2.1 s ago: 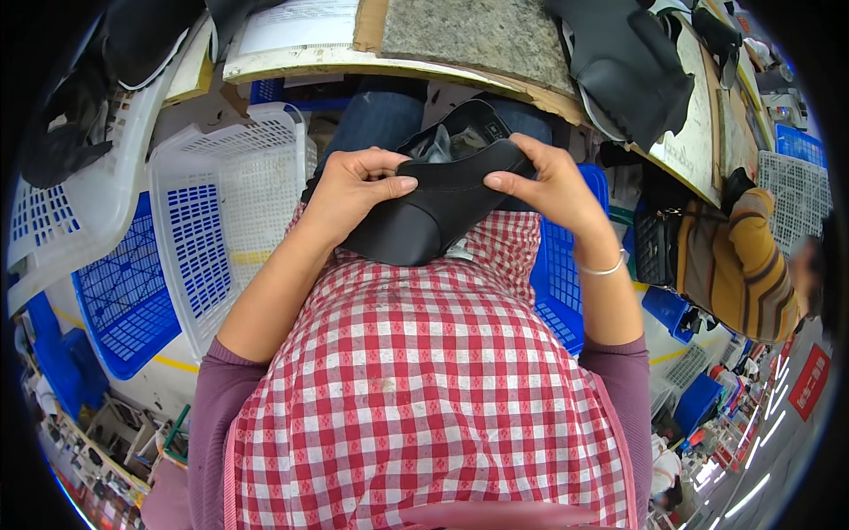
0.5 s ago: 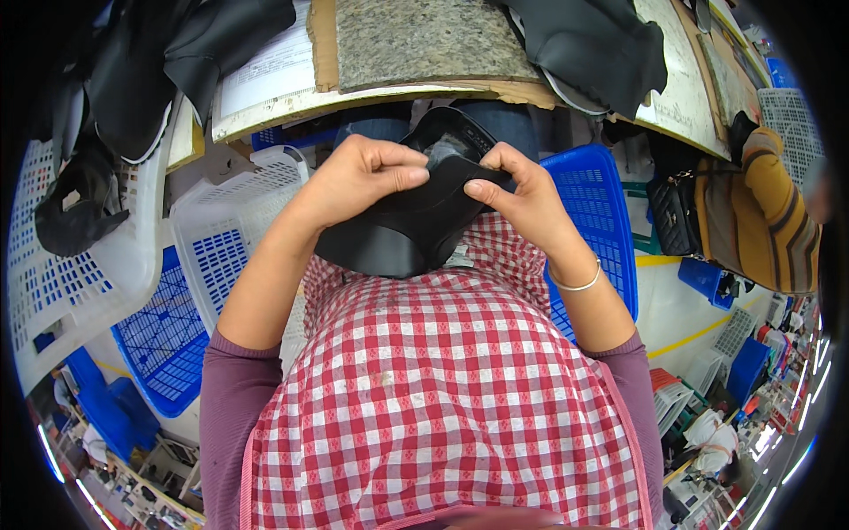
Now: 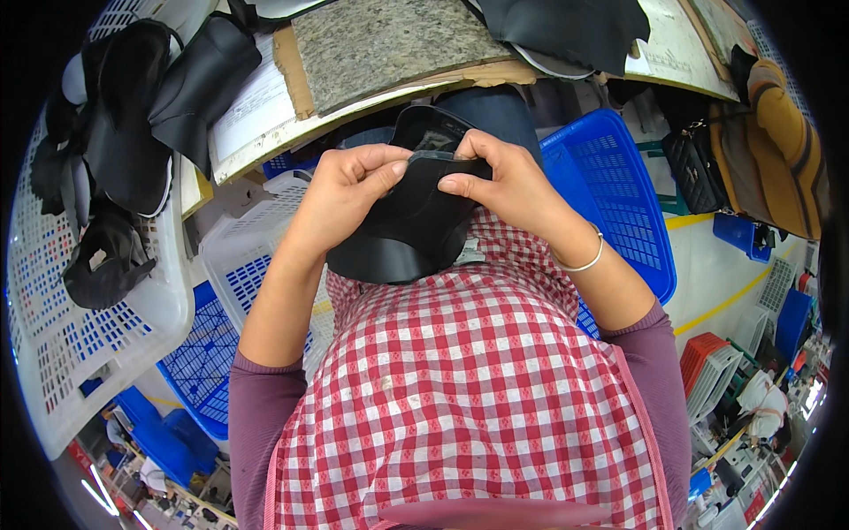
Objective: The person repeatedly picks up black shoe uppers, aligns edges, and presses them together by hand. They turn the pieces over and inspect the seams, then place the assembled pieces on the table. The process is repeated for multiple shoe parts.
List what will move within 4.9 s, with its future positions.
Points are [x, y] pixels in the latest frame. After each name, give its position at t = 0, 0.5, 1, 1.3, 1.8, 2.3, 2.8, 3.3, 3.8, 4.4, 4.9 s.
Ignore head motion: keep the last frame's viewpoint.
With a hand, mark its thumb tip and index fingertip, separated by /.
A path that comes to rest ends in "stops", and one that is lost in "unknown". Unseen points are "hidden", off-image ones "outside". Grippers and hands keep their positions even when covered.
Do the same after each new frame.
black leather shoe upper: [411, 205] [405, 217] [399, 220] [399, 221] [399, 226] [403, 233] [414, 232] [397, 247] [402, 253] [251, 21] hidden
left hand: [404, 171]/[415, 158] [395, 161]/[418, 158] [417, 157]/[423, 160] [411, 156]/[417, 160] [412, 161]/[421, 166] [428, 185]/[428, 181] [421, 194]/[413, 181] [411, 229]/[411, 208] [394, 236]/[389, 223] [387, 149]/[273, 72] unknown
right hand: [439, 187]/[461, 171] [430, 189]/[453, 173] [421, 197]/[446, 176] [418, 197]/[443, 175] [419, 200]/[444, 180] [419, 199]/[443, 177] [435, 201]/[438, 171] [447, 201]/[448, 184] [453, 220]/[456, 183] [361, 115]/[340, 116] outside

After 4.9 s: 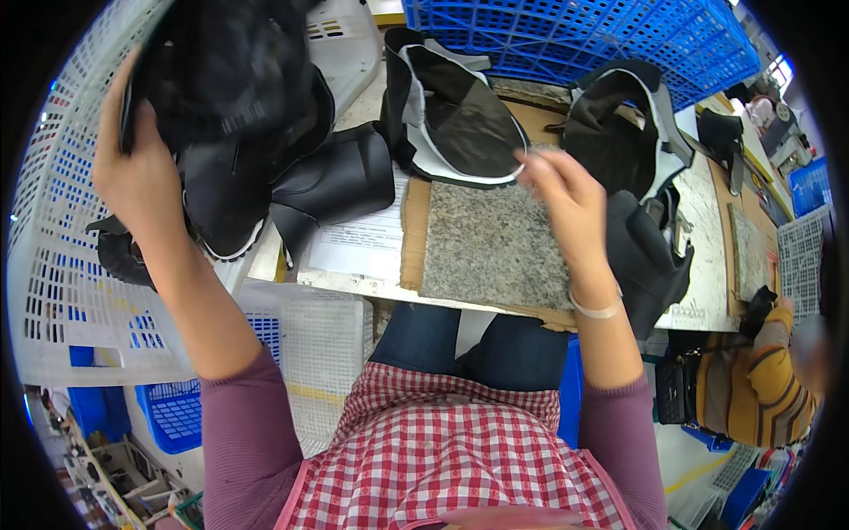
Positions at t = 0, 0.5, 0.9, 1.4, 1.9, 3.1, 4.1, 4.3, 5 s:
black leather shoe upper: [219, 69] [248, 67] [225, 84] stops
black leather shoe upper: [448, 113] [454, 97] [513, 224] [521, 254] [449, 211] [456, 255] [454, 299] [453, 308] [460, 267]
left hand: [146, 108]/[143, 59] [265, 122]/[265, 94] [384, 190]/[445, 150] [408, 207]/[467, 195] [407, 250]/[420, 246] [405, 300]/[415, 284] [398, 350]/[409, 333] [404, 357]/[411, 344] [522, 361]/[567, 348]
right hand: [534, 164]/[522, 158] [498, 64]/[484, 63] [552, 149]/[529, 134] [529, 170]/[509, 159] [477, 269]/[491, 253] [544, 290]/[498, 310] [475, 329]/[466, 316] [474, 336]/[469, 327] [519, 254]/[517, 247]

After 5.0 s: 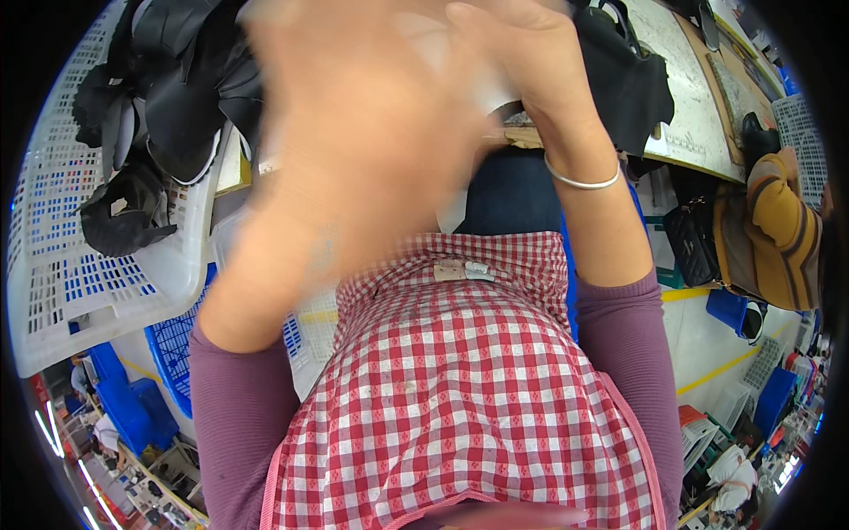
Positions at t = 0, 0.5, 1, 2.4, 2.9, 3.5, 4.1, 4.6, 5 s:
black leather shoe upper: [412, 82] [412, 59] [400, 76] [466, 203] [464, 176] [459, 197] [452, 197] stops
left hand: [472, 99]/[487, 27] [386, 115]/[405, 106] [396, 120]/[416, 118] [398, 241]/[402, 203] [446, 218]/[449, 211] [439, 206]/[449, 193] [435, 206]/[445, 194] [435, 206]/[448, 197] [441, 209]/[437, 208]
right hand: [451, 31]/[452, 33] [461, 70]/[460, 73] [448, 82]/[444, 79] [483, 249]/[491, 246] [474, 227]/[477, 223] [461, 212]/[476, 207] [452, 213]/[468, 205] [452, 213]/[467, 209] [487, 182]/[493, 169]

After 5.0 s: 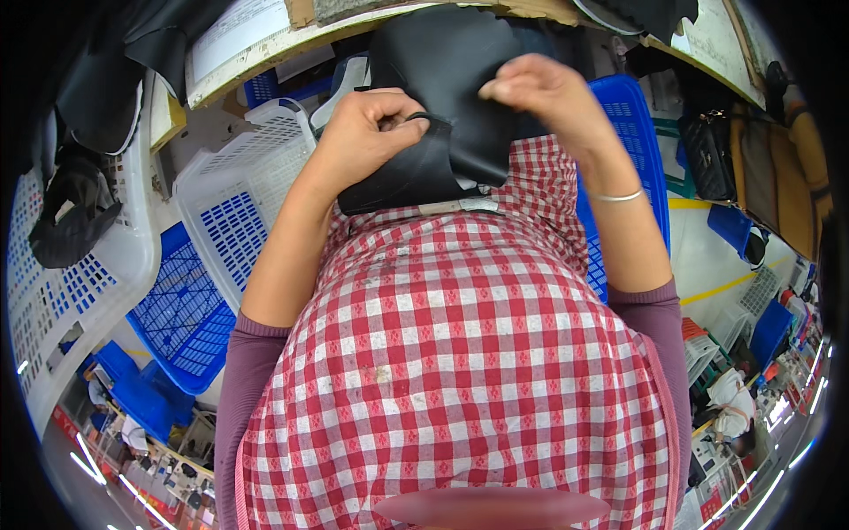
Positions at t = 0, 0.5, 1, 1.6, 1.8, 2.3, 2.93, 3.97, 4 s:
black leather shoe upper: [431, 113] [395, 164] [445, 169] [456, 170] [448, 169] [458, 159] [451, 154] [436, 161] [436, 161]
left hand: [424, 129]/[419, 128] [352, 132]/[367, 129] [415, 122]/[435, 104] [457, 130]/[460, 119] [449, 122]/[449, 116] [432, 122]/[446, 108] [421, 110]/[437, 85] [408, 140]/[387, 89] [408, 139]/[388, 89]
right hand: [480, 92]/[487, 77] [430, 157]/[451, 137] [480, 156]/[498, 139] [476, 141]/[487, 101] [466, 142]/[478, 128] [471, 151]/[461, 136] [459, 147]/[462, 144] [423, 148]/[444, 117] [424, 148]/[445, 117]

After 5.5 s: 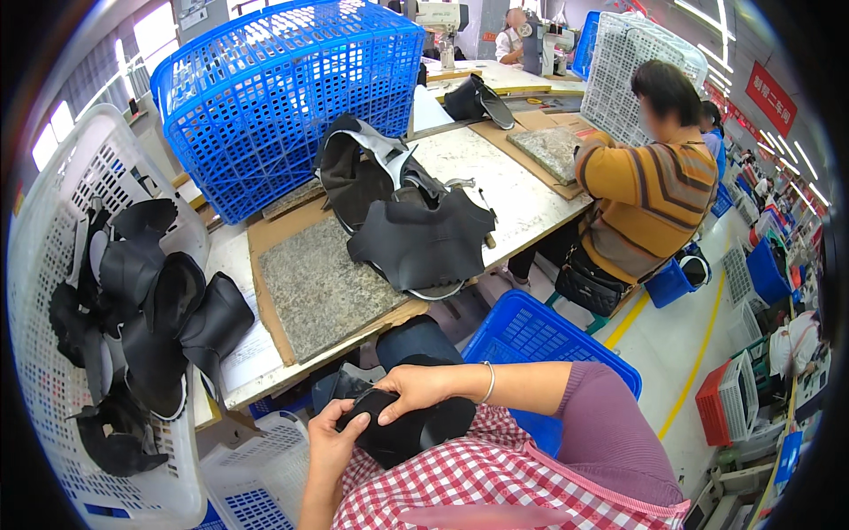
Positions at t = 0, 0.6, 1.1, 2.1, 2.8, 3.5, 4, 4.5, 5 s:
black leather shoe upper: [405, 417] [429, 421] [431, 439] [275, 388] [332, 295] [330, 287] [319, 262] [320, 246] [328, 264]
left hand: [367, 416]/[361, 408] [393, 422]/[368, 392] [416, 426]/[395, 420] [150, 307]/[168, 338] [252, 313]/[253, 290] [337, 323]/[333, 278] [288, 284]/[290, 266] [301, 274]/[302, 263] [284, 282]/[290, 267]
right hand: [379, 424]/[378, 412] [386, 417]/[382, 404] [403, 403]/[402, 401] [357, 274]/[339, 265] [373, 272]/[359, 254] [371, 265]/[364, 251] [341, 313]/[315, 227] [333, 274]/[325, 242] [340, 280]/[347, 265]

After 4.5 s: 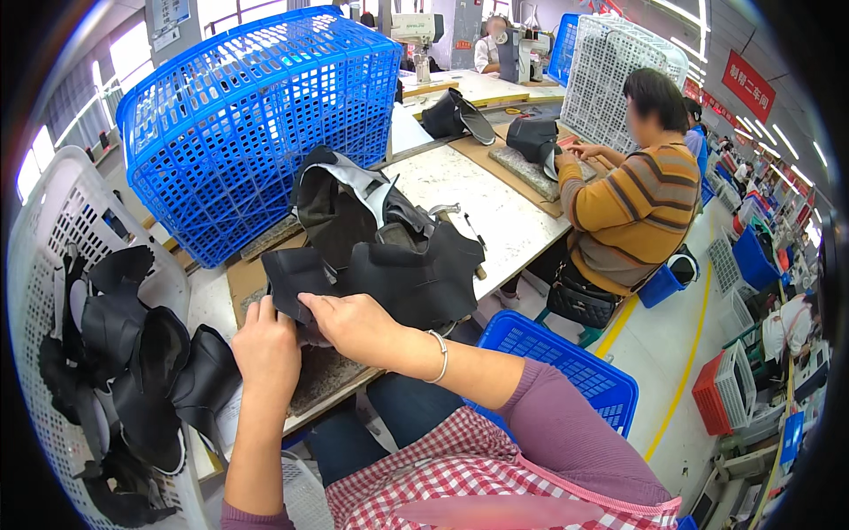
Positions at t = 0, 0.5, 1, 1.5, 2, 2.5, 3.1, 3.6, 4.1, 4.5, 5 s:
black leather shoe upper: [302, 298] [313, 315] [302, 348] [289, 355] [307, 340] [278, 375] [279, 368] [294, 415] [302, 426] [350, 451] [357, 440]
left hand: [286, 328]/[286, 317] [269, 339]/[274, 324] [245, 327]/[235, 322] [245, 323]/[235, 330] [255, 356]/[242, 352] [215, 342]/[217, 348] [311, 372]/[286, 345] [311, 444]/[306, 441] [320, 471]/[319, 466] [371, 488]/[367, 474] [393, 457]/[385, 433]
right hand: [319, 327]/[307, 294] [327, 330]/[333, 313] [355, 305]/[322, 274] [331, 398]/[314, 364] [332, 373]/[315, 359] [338, 355]/[315, 341] [350, 341]/[324, 327] [372, 414]/[355, 405] [367, 437]/[353, 426] [407, 455]/[409, 448] [412, 461]/[404, 440]

